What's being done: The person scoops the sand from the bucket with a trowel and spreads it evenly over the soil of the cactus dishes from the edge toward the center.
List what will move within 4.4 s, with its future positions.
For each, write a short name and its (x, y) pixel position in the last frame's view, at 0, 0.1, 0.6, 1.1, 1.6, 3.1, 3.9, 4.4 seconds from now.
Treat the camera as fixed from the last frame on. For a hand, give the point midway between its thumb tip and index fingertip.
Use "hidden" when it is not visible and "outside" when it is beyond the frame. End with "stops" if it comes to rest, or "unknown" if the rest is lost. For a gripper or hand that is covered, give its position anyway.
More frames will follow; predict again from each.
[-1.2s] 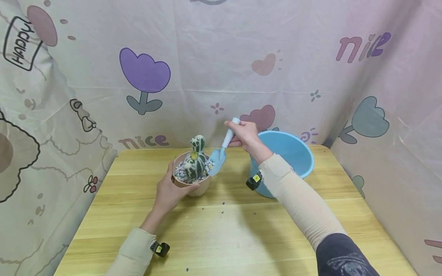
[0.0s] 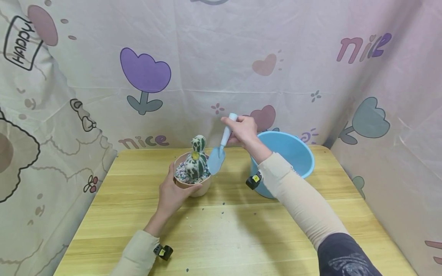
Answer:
light blue plastic trowel: (222, 146) (222, 146) (221, 146) (240, 136) (267, 128) (277, 145) (272, 149) (273, 150)
left hand: (182, 173) (182, 173) (182, 174) (177, 172) (163, 151) (246, 160) (250, 158) (251, 158)
right hand: (219, 122) (219, 121) (218, 121) (245, 111) (275, 103) (274, 131) (269, 137) (270, 137)

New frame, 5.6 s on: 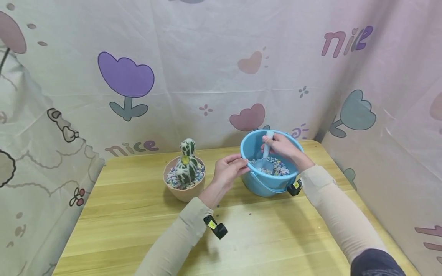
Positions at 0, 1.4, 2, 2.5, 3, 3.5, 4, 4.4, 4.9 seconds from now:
light blue plastic trowel: (265, 155) (268, 157) (271, 154) (273, 150) (275, 147) (276, 145) (273, 139) (265, 138) (251, 138)
left hand: (242, 159) (243, 160) (242, 160) (243, 160) (242, 160) (242, 160) (241, 159) (232, 150) (211, 138)
right hand: (260, 140) (263, 141) (268, 136) (275, 128) (282, 125) (287, 125) (285, 119) (277, 116) (264, 117)

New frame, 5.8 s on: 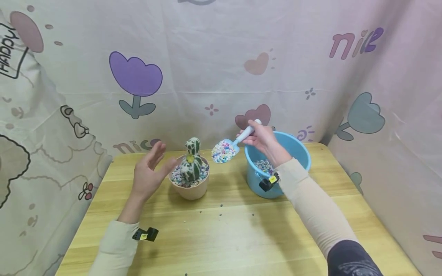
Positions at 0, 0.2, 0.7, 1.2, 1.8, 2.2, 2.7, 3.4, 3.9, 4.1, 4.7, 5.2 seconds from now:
light blue plastic trowel: (235, 143) (232, 144) (229, 145) (227, 147) stops
left hand: (162, 152) (166, 163) (172, 174) (173, 174) stops
right hand: (247, 122) (243, 123) (239, 124) (236, 125) (234, 126) (232, 127) stops

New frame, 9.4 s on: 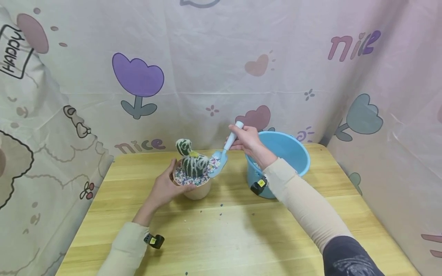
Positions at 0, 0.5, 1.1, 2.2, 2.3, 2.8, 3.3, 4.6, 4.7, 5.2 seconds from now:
right hand: (226, 127) (224, 128) (224, 128) (222, 129) (221, 129) (220, 128) (219, 128) (215, 128) (215, 128) (221, 127)

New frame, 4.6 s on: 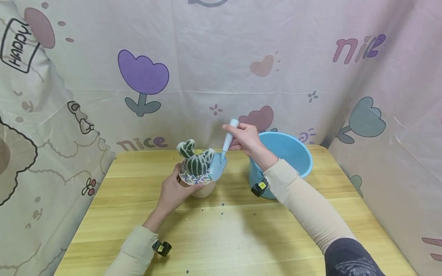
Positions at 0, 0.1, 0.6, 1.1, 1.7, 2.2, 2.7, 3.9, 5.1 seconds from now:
light blue plastic trowel: (224, 151) (224, 151) (227, 149) (238, 144) (270, 130) (280, 131) (278, 138) (275, 147) (272, 154)
left hand: (191, 175) (190, 175) (190, 176) (188, 174) (161, 158) (196, 173) (218, 172) (244, 157) (249, 157)
right hand: (219, 128) (219, 128) (225, 127) (241, 121) (281, 107) (288, 109) (281, 120) (272, 135) (270, 138)

